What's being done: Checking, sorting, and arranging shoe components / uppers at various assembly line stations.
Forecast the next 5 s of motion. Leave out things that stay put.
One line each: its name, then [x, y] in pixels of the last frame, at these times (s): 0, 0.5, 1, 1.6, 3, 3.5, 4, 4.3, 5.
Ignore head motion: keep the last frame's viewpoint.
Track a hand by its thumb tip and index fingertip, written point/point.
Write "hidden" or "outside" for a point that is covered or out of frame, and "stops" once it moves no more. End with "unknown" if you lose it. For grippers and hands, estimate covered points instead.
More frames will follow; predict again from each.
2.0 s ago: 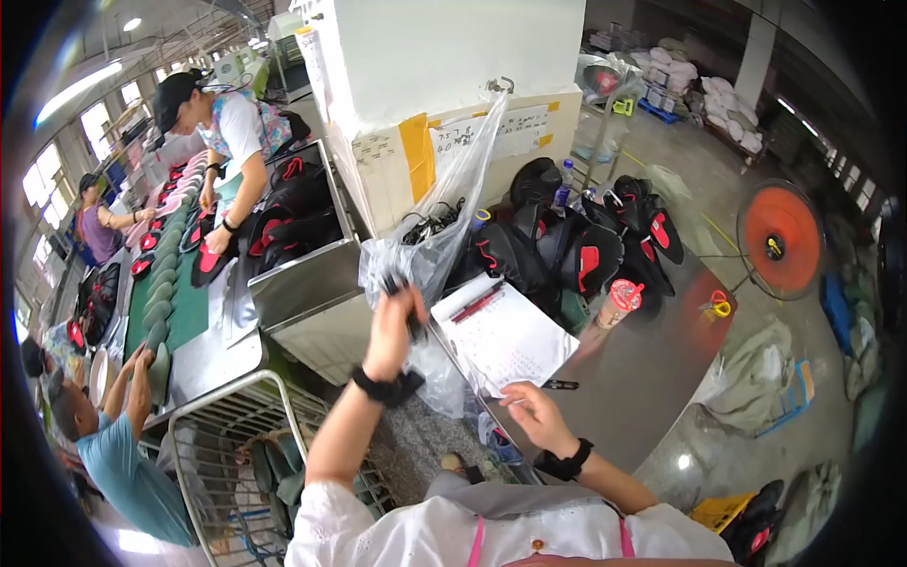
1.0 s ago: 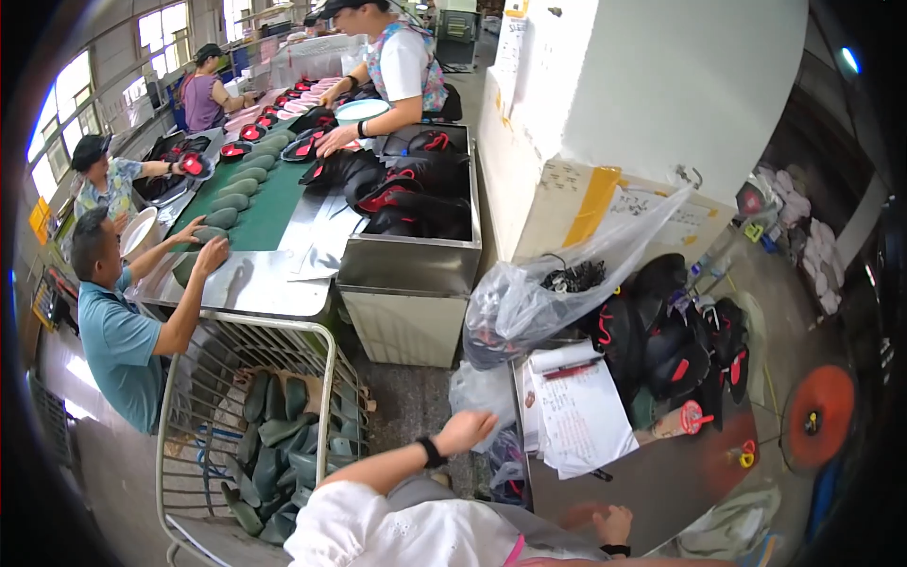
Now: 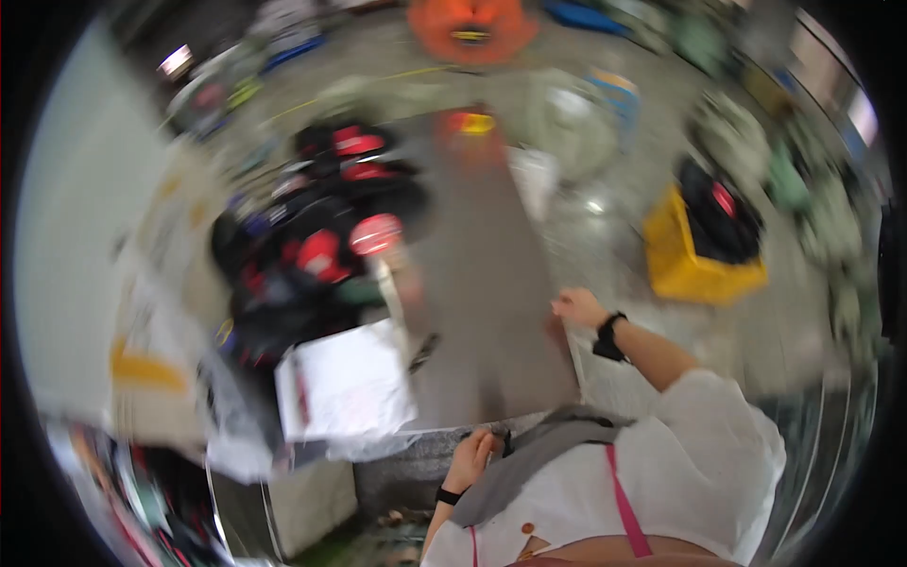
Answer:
strung bundle of black and red shoe uppers: [717, 208] [717, 208] [717, 208] [722, 204] [754, 171] [730, 303] [745, 439] [717, 414] [596, 308]
left hand: [491, 440]/[493, 446] [540, 353]/[526, 332] [536, 331]/[519, 327] [629, 325]/[615, 327] [654, 433]/[643, 432] [718, 424]/[703, 423] [676, 502]/[654, 512] [677, 490]/[672, 501] [568, 518]/[556, 542]
right hand: [555, 304]/[562, 308] [673, 394]/[672, 398] [687, 336]/[684, 339] [715, 233]/[721, 226] [792, 84]/[787, 68] [848, 146]/[839, 152] unknown

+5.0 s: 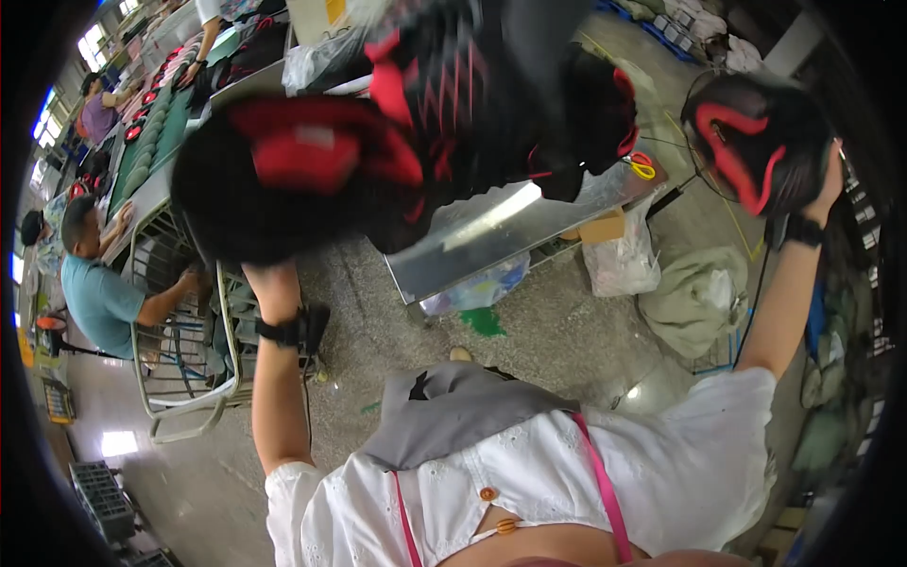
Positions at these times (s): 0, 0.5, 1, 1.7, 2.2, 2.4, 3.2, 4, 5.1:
strung bundle of black and red shoe uppers: [461, 128] [474, 229] [448, 230] [465, 214] [483, 200] [499, 186] [503, 175] [521, 150] [504, 153]
left hand: [287, 229]/[266, 223] [342, 303]/[341, 289] [358, 342]/[350, 330] [409, 299]/[423, 274] [414, 255]/[428, 220] [444, 230]/[459, 188] [471, 161]/[475, 155] [453, 174]/[458, 172] [465, 212]/[471, 200]
right hand: [830, 137]/[804, 111] [707, 166]/[695, 161] [612, 253]/[597, 256] [578, 229]/[551, 226] [588, 240]/[591, 243] [572, 201]/[592, 194] [496, 182]/[498, 153] [559, 227]/[567, 225] [523, 207]/[543, 219]

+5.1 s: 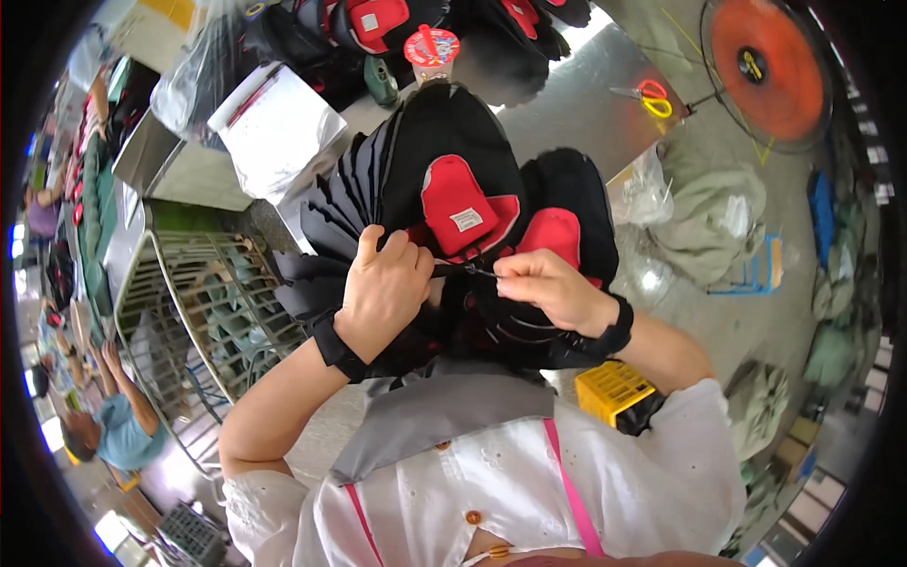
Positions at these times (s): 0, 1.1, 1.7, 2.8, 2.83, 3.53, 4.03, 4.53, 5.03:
strung bundle of black and red shoe uppers: [446, 241] [328, 405] [352, 293] [356, 265] [357, 264] [363, 258] stops
left hand: [418, 279]/[422, 260] [326, 413]/[320, 407] [314, 273]/[318, 271] [320, 225]/[318, 211] [319, 225]/[318, 212] [330, 234]/[329, 225] [331, 234]/[328, 229] [349, 235]/[342, 235] [340, 232]/[334, 227]
right hand: [496, 285]/[527, 295] [380, 420]/[356, 414] [349, 258]/[329, 251] [339, 228]/[340, 220] [340, 228]/[341, 219] [353, 233]/[357, 223] [354, 236]/[355, 225] [371, 227]/[374, 226] [370, 241]/[371, 232]

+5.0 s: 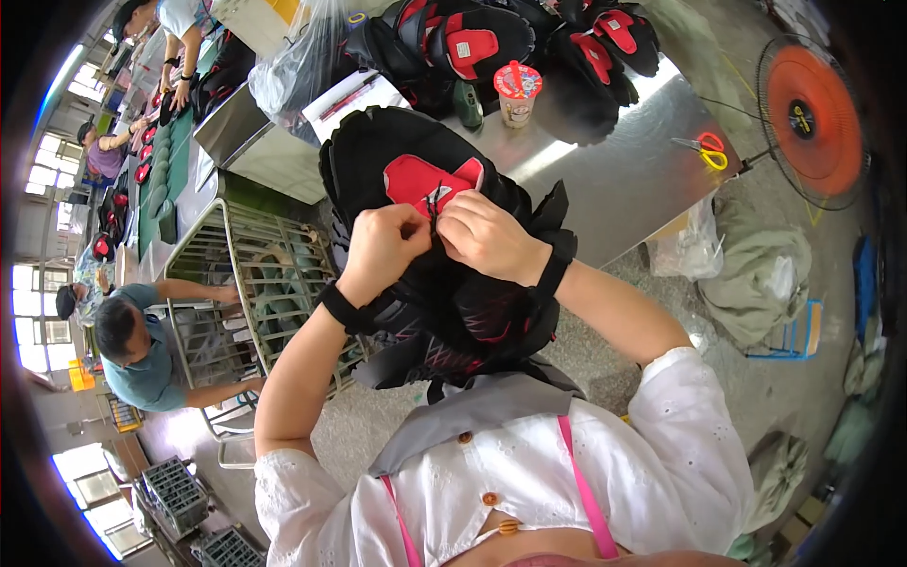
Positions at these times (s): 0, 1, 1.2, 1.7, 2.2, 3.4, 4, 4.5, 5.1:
strung bundle of black and red shoe uppers: [442, 252] [428, 257] [423, 253] [429, 253] [442, 251] [448, 250] [452, 250] stops
left hand: [421, 227]/[417, 223] [437, 234]/[435, 222] [441, 237]/[438, 228] [447, 232]/[444, 221] [459, 233]/[448, 220] [453, 237]/[450, 226] [454, 233]/[454, 226] [460, 240]/[458, 230] [464, 246]/[463, 236]
right hand: [448, 240]/[451, 232] [457, 236]/[456, 231] [458, 233]/[454, 227] [461, 232]/[467, 232] [470, 237]/[473, 229] [468, 240]/[474, 233] [474, 240]/[477, 232] [475, 244]/[480, 235] [483, 250]/[485, 242]

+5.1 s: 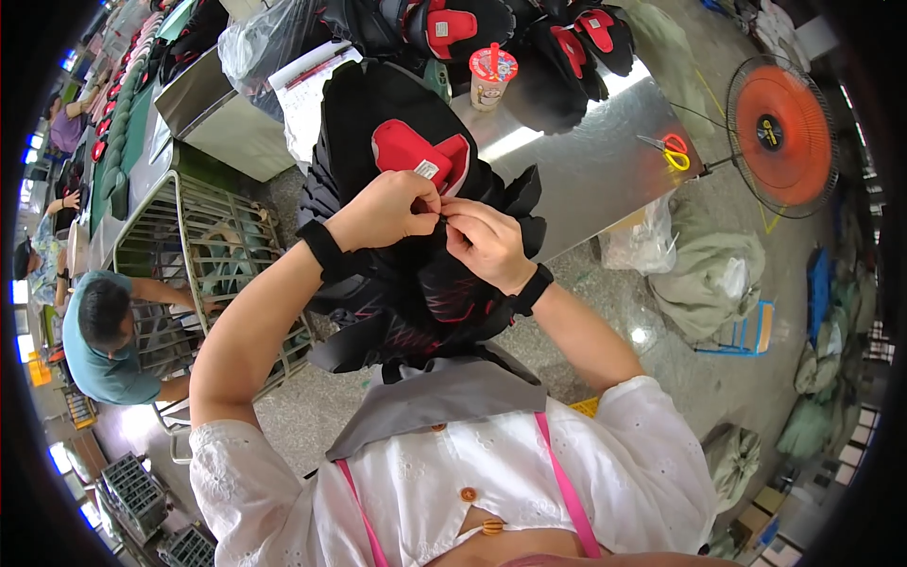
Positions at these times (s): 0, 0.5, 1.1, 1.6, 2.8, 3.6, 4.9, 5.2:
strung bundle of black and red shoe uppers: [422, 223] [415, 227] [413, 226] [390, 220] [395, 218] [401, 222] [419, 227] [422, 226]
left hand: [430, 221]/[429, 211] [422, 220]/[418, 211] [432, 208]/[432, 200] [445, 198]/[445, 196] [455, 211]/[451, 198] [452, 214]/[450, 199] [443, 224]/[443, 215] [441, 222]/[436, 208]
right hand: [449, 226]/[453, 218] [441, 226]/[444, 223] [443, 210]/[448, 204] [454, 208]/[460, 201] [451, 205]/[462, 197] [466, 198]/[457, 195] [459, 229]/[459, 218] [447, 225]/[448, 213]

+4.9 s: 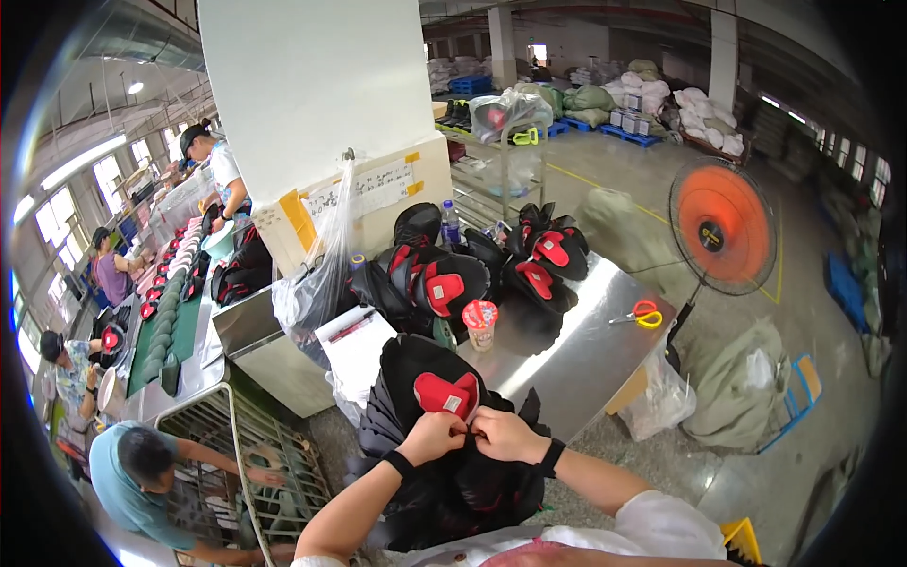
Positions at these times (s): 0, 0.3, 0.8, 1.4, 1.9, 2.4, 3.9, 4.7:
strung bundle of black and red shoe uppers: [446, 442] [449, 441] [453, 443] [447, 444] [436, 446] [321, 558] [170, 348] [154, 254]
left hand: [463, 437]/[463, 432] [462, 437]/[458, 428] [461, 439]/[459, 428] [460, 432]/[459, 440] [446, 462]/[444, 457] outside [101, 461]/[106, 467] [143, 290]/[151, 291]
right hand: [476, 439]/[474, 431] [467, 438]/[466, 429] [477, 412]/[473, 413] [456, 416]/[449, 408] [455, 456]/[460, 443] [370, 546]/[372, 545] [133, 317]/[138, 322] [179, 195]/[179, 200]

